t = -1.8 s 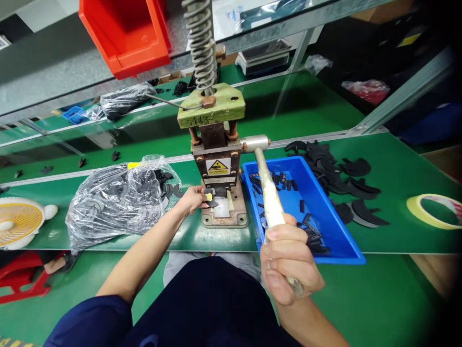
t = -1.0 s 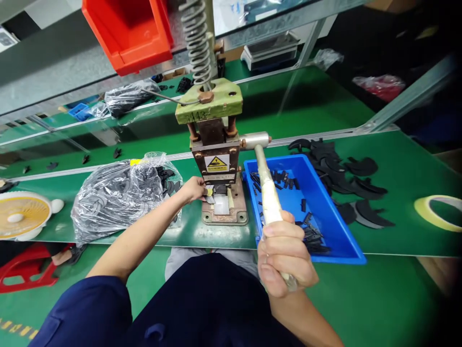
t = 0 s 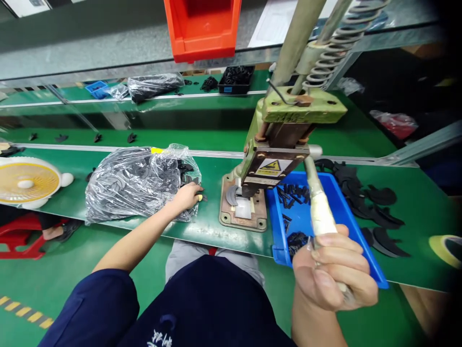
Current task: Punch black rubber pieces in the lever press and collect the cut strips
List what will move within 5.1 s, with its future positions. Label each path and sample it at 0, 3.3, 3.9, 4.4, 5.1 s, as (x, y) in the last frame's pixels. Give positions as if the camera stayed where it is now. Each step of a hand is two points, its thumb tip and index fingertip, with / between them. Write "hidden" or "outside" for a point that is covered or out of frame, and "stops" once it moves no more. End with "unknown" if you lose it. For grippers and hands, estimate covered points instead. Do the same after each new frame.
tape-wrapped press lever: (322, 214) hidden outside stops
black crescent rubber piece: (231, 196) (235, 201) (227, 200) (225, 239) (222, 242)
left hand: (198, 195)/(202, 191) (236, 196)/(231, 191) (227, 203)/(223, 196) (214, 242)/(225, 244) (211, 242)/(223, 244)

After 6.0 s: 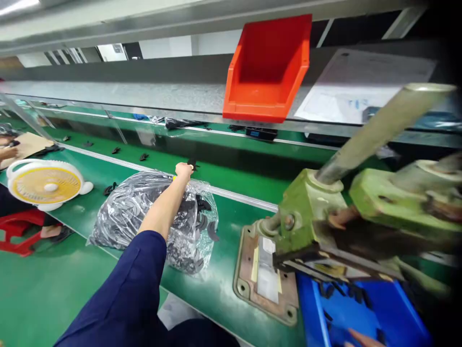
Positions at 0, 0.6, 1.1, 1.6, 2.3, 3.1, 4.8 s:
black crescent rubber piece: (192, 164) (192, 171) (192, 182) stops
small black strip: hidden hidden (295, 326) (270, 343) outside outside hidden
left hand: (195, 167)/(192, 165) (186, 162)/(179, 161) (249, 269)/(257, 261) (262, 342)/(270, 343) (254, 341)/(265, 341) outside (252, 263)/(268, 266)

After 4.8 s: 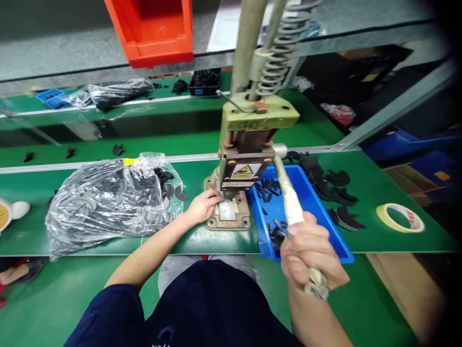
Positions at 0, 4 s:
left hand: (214, 203)/(226, 201) (218, 199)/(215, 197)
right hand: (297, 256)/(303, 263) (286, 250)/(298, 263)

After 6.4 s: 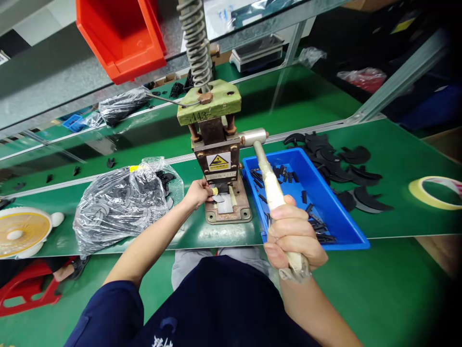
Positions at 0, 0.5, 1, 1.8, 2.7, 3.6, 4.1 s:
tape-wrapped press lever: hidden hidden hidden (291, 188) (370, 135) stops
black crescent rubber piece: (217, 199) (218, 198) (219, 197) (213, 201) (196, 219) (203, 218) (204, 221)

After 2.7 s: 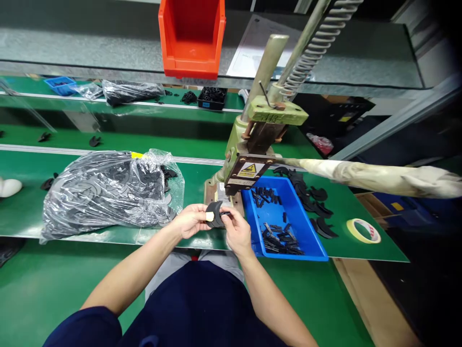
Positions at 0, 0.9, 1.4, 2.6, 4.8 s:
black crescent rubber piece: (215, 214) (217, 215) (222, 217) (219, 223) (133, 140)
left hand: (217, 216)/(211, 213) (218, 217)/(213, 213) (224, 221)/(218, 215) (211, 225)/(215, 224) unknown
right hand: (223, 215)/(220, 209) (224, 212)/(220, 210) (225, 218)/(223, 215) (225, 222)/(216, 220) (269, 231)/(266, 229)

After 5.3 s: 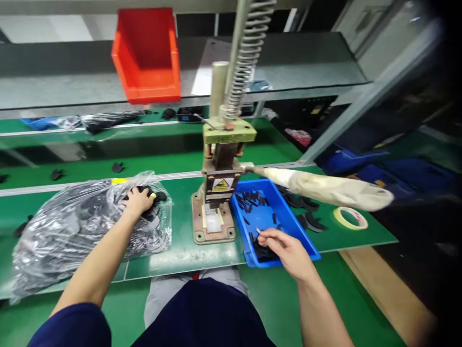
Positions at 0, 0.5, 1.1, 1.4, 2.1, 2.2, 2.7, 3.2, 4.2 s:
small black strip: hidden hidden hidden hidden (264, 219) (257, 224) (221, 261) (218, 254) hidden
bunch of black rubber crescents: (146, 197) (156, 201) (161, 204) (155, 204) stops
left hand: (154, 193)/(150, 192) (167, 207)/(164, 198) (187, 215)/(187, 205) (173, 219)/(171, 216) (182, 223)/(186, 216) (194, 231)/(199, 223) (213, 260)/(219, 257) (203, 245)/(204, 239) (207, 218)/(208, 220)
right hand: (266, 238)/(259, 236) (266, 241)/(265, 231) (254, 242)/(247, 233) (261, 238)/(256, 237) (260, 223)/(258, 220) (254, 229)/(253, 226) (224, 258)/(222, 257) (220, 255)/(212, 242) (225, 245)/(223, 237)

